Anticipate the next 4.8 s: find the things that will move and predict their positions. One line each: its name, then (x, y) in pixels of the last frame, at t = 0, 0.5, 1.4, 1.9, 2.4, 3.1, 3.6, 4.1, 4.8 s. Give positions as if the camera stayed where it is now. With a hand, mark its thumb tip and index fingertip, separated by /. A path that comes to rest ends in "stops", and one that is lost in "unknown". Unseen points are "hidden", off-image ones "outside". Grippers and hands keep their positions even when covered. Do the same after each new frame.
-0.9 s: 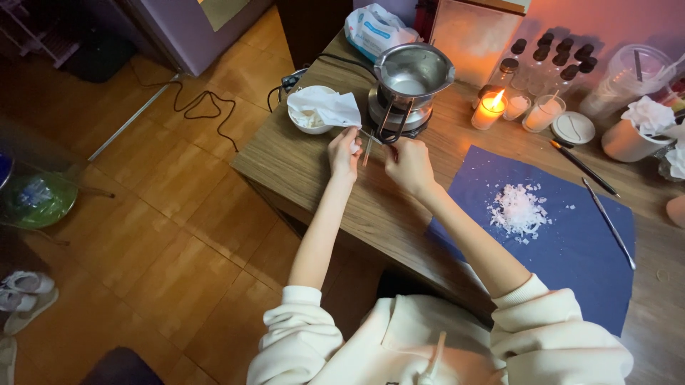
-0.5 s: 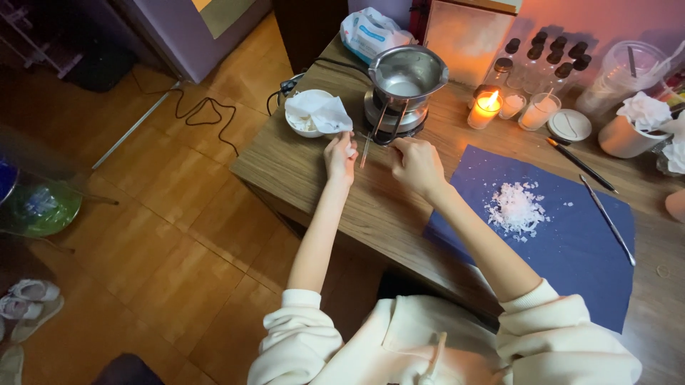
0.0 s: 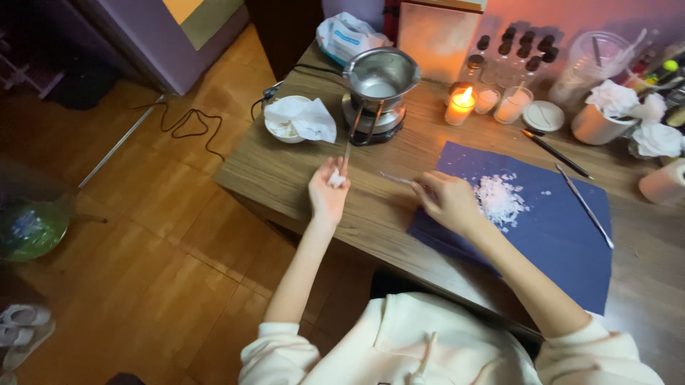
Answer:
small white wax piece: (336, 179) (526, 175) (523, 187) (523, 189) (521, 192) (522, 190) (512, 194) (518, 191) (518, 186)
thin metal carving tool: (409, 183) (603, 197) (580, 218) (579, 217) (578, 218) (580, 217) (588, 217) (582, 215) (581, 215)
left hand: (328, 164)/(332, 159) (543, 188)/(540, 169) (542, 203)/(528, 180) (536, 201)/(528, 183) (536, 202)/(527, 189) (537, 202)/(533, 183) (536, 199)/(516, 196) (535, 199)/(526, 188) (538, 201)/(524, 180)
right hand: (417, 187)/(417, 184) (599, 197)/(593, 180) (551, 201)/(546, 205) (546, 203)/(541, 206) (545, 202)/(542, 207) (547, 202)/(544, 206) (557, 200)/(551, 201) (548, 200)/(544, 202) (547, 201)/(545, 202)

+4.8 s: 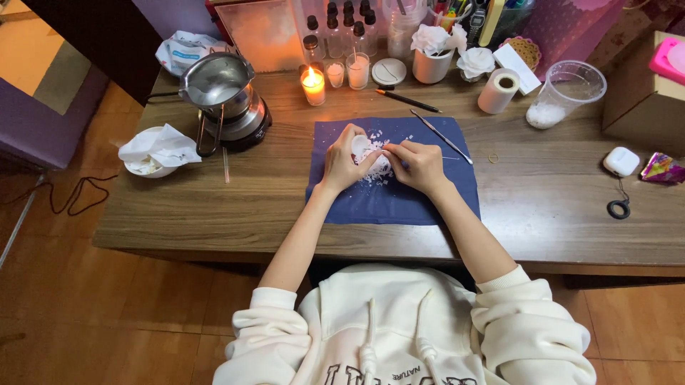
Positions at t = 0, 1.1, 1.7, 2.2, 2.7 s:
left hand: (382, 152)/(364, 138) (377, 146)/(369, 144) (356, 139)/(370, 133) (361, 135)/(366, 147) (367, 148)/(379, 123)

